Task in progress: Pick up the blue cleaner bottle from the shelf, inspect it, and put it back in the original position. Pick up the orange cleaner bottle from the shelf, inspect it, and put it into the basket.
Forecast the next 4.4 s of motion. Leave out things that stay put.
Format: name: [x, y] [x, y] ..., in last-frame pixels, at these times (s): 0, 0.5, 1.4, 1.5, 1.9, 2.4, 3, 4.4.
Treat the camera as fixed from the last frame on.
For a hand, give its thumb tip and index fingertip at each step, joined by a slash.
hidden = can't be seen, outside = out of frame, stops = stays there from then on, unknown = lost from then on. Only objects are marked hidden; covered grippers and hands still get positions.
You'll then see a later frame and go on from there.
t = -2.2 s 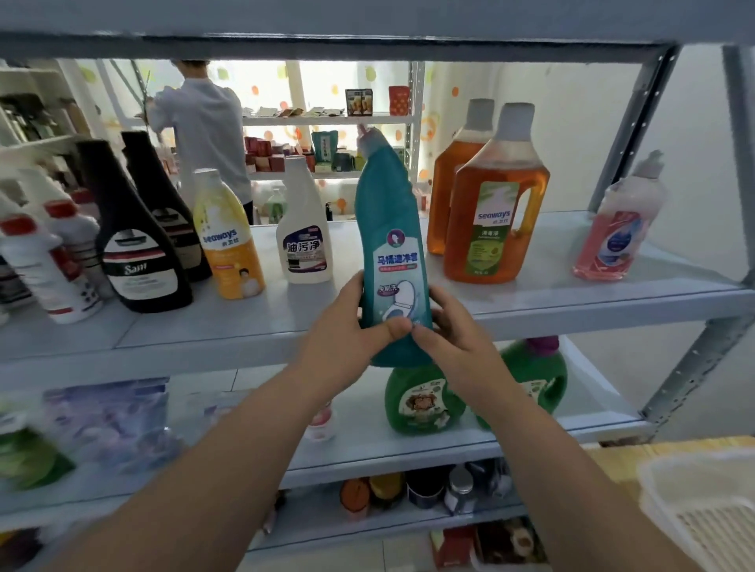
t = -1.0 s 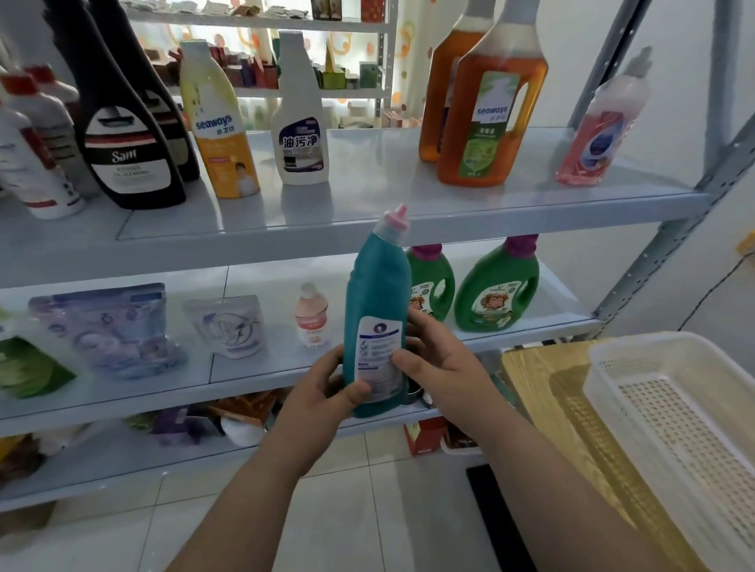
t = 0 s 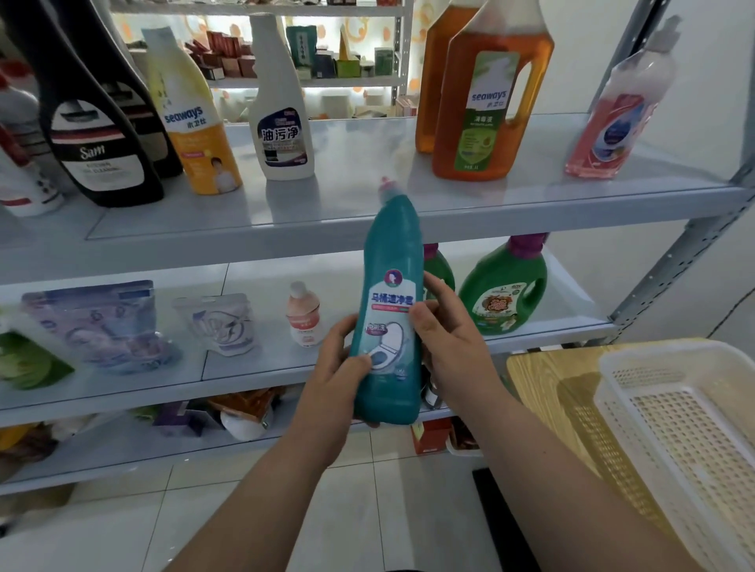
teal toilet cleaner bottle: [390, 309] [298, 314] [349, 80] [366, 68] [370, 79] [361, 79] [358, 77] [364, 79]
left hand: [375, 350]/[370, 317] [282, 333]/[311, 320] [312, 176]/[320, 123] [313, 179]/[321, 152] [320, 202]/[320, 189] [320, 203]/[317, 190] [314, 198]/[314, 194] [488, 136]/[450, 119]
right hand: [401, 304]/[407, 275] [351, 308]/[343, 271] [325, 148]/[379, 100] [343, 135]/[392, 89] [349, 137]/[393, 90] [337, 147]/[381, 112] [345, 158]/[393, 125] [528, 186]/[520, 188]

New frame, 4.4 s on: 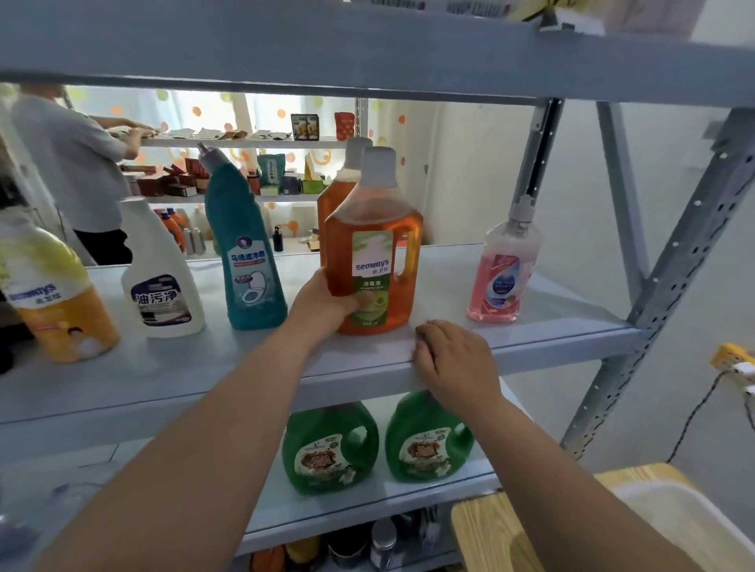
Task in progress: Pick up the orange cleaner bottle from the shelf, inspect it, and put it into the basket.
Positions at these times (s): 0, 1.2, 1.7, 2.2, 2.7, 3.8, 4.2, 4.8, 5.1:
orange cleaner bottle with green label: [373, 257] outside outside outside outside outside outside outside outside
white bottle cap: [377, 166] [235, 444] [305, 485] hidden hidden [348, 515] [380, 558] outside outside
left hand: [377, 293]/[346, 271] outside [307, 545]/[312, 535] outside outside/[358, 553] outside/[293, 544] outside/[286, 539] outside outside
right hand: [423, 341]/[422, 336] outside/[345, 565] outside [403, 552]/[356, 563] [415, 542]/[441, 486] outside/[368, 496] [384, 508]/[395, 521] [329, 558]/[350, 529] outside/[321, 538]

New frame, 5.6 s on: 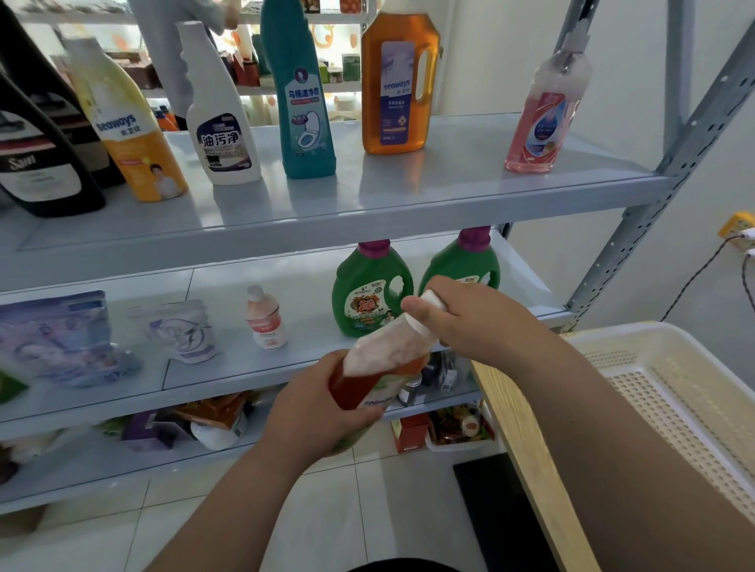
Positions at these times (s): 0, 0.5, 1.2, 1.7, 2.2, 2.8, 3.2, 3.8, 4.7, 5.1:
orange cleaner bottle with green label: [375, 377] [373, 381] [375, 387] [373, 391] [371, 380] [371, 397] [374, 405] [374, 406] [374, 411] [364, 413]
white bottle cap: [425, 311] [422, 316] [428, 324] [436, 314] [440, 305] [418, 325] [421, 324] [413, 321] [414, 325] [419, 335]
left hand: [387, 411]/[361, 352] [385, 417]/[359, 360] [387, 426]/[371, 355] [380, 430]/[362, 368] [381, 430]/[361, 362] [378, 430]/[359, 369] [388, 435]/[368, 362] [395, 433]/[365, 365] [394, 436]/[362, 384] [382, 444]/[362, 386]
right hand: [406, 302]/[422, 312] [433, 320]/[397, 315] [439, 350]/[436, 327] [420, 318]/[418, 302] [451, 309]/[439, 283] [420, 345]/[401, 288] [422, 337]/[407, 287] [421, 331]/[415, 289] [418, 336]/[409, 299] [418, 344]/[399, 309]

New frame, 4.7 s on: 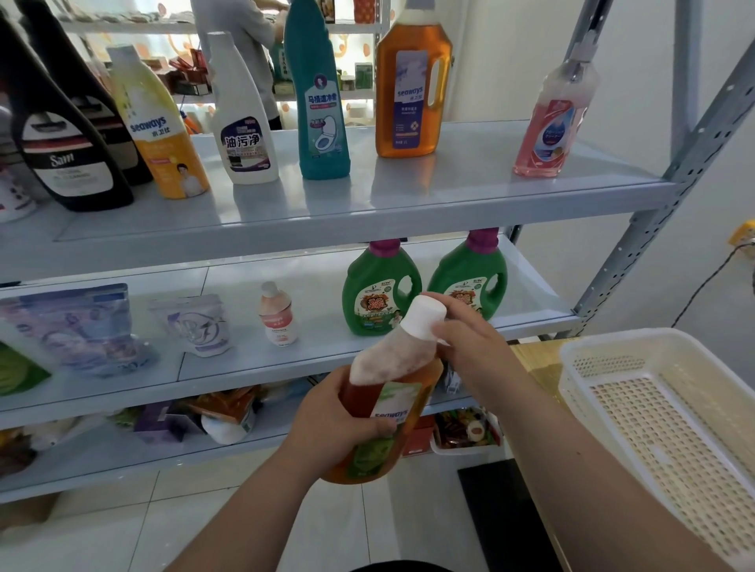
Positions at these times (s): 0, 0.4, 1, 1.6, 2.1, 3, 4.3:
orange cleaner bottle with green label: [383, 401] [370, 403] [336, 404] [307, 377] [311, 380] [737, 411] [722, 498]
white bottle cap: [423, 318] [422, 328] [375, 358] [336, 329] [339, 293] outside outside
left hand: [402, 424]/[372, 375] [390, 431]/[373, 376] [358, 433]/[348, 379] [337, 412]/[319, 371] [342, 389]/[328, 359] [691, 396]/[682, 377] [679, 486]/[691, 487]
right hand: [427, 328]/[419, 294] [427, 335]/[410, 302] [394, 349]/[390, 344] [367, 304]/[377, 325] [389, 343]/[396, 342] [716, 439]/[711, 435] [696, 500]/[714, 530]

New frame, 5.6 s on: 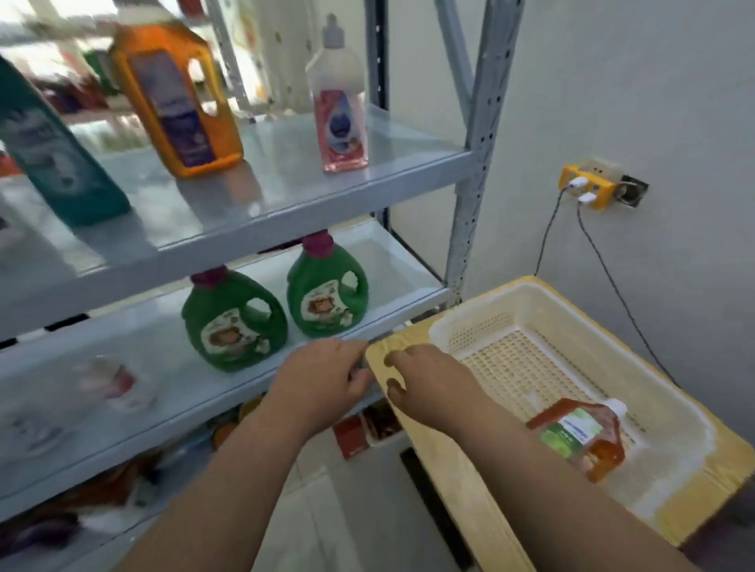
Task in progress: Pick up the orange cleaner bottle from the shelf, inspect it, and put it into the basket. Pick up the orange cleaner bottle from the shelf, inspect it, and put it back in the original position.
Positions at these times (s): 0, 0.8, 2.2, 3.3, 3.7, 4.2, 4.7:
orange cleaner bottle with purple label: [177, 92] [177, 92] [185, 119] [148, 440] [213, 414] [215, 405] [210, 415]
left hand: [368, 364]/[367, 340] [179, 238]/[180, 213] [199, 145]/[155, 134] [119, 415]/[176, 405] [156, 397]/[206, 402] [184, 396]/[212, 404] [213, 439]/[214, 407]
right hand: [386, 371]/[386, 356] [199, 217]/[199, 208] [199, 157]/[223, 135] [162, 403]/[167, 401] [210, 396]/[229, 398] [235, 348]/[231, 370] [195, 396]/[213, 370]

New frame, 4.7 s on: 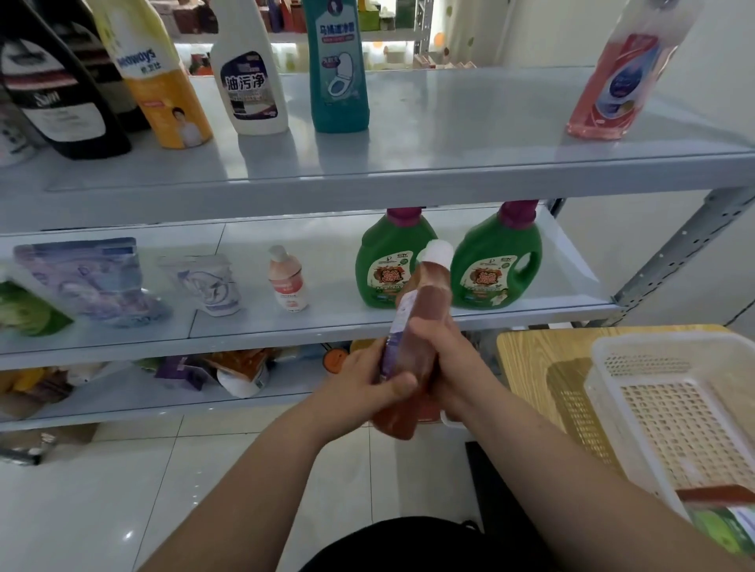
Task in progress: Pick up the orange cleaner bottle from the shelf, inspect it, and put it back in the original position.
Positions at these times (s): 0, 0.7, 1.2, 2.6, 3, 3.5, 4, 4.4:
orange cleaner bottle with purple label: [413, 348] [382, 344] [389, 341] [327, 326] [354, 175] [478, 10] [474, 18] [466, 24]
left hand: [425, 372]/[412, 341] [376, 357]/[368, 332] [391, 347]/[371, 331] [345, 366]/[322, 298] [293, 155]/[331, 168] outside/[438, 8] [441, 141]/[437, 130] [440, 134]/[436, 136]
right hand: [404, 325]/[406, 306] [418, 328]/[418, 297] [417, 323]/[420, 294] [372, 213]/[369, 182] [432, 156]/[398, 181] [530, 1]/[502, 25] [517, 11]/[495, 33] [504, 16]/[491, 32]

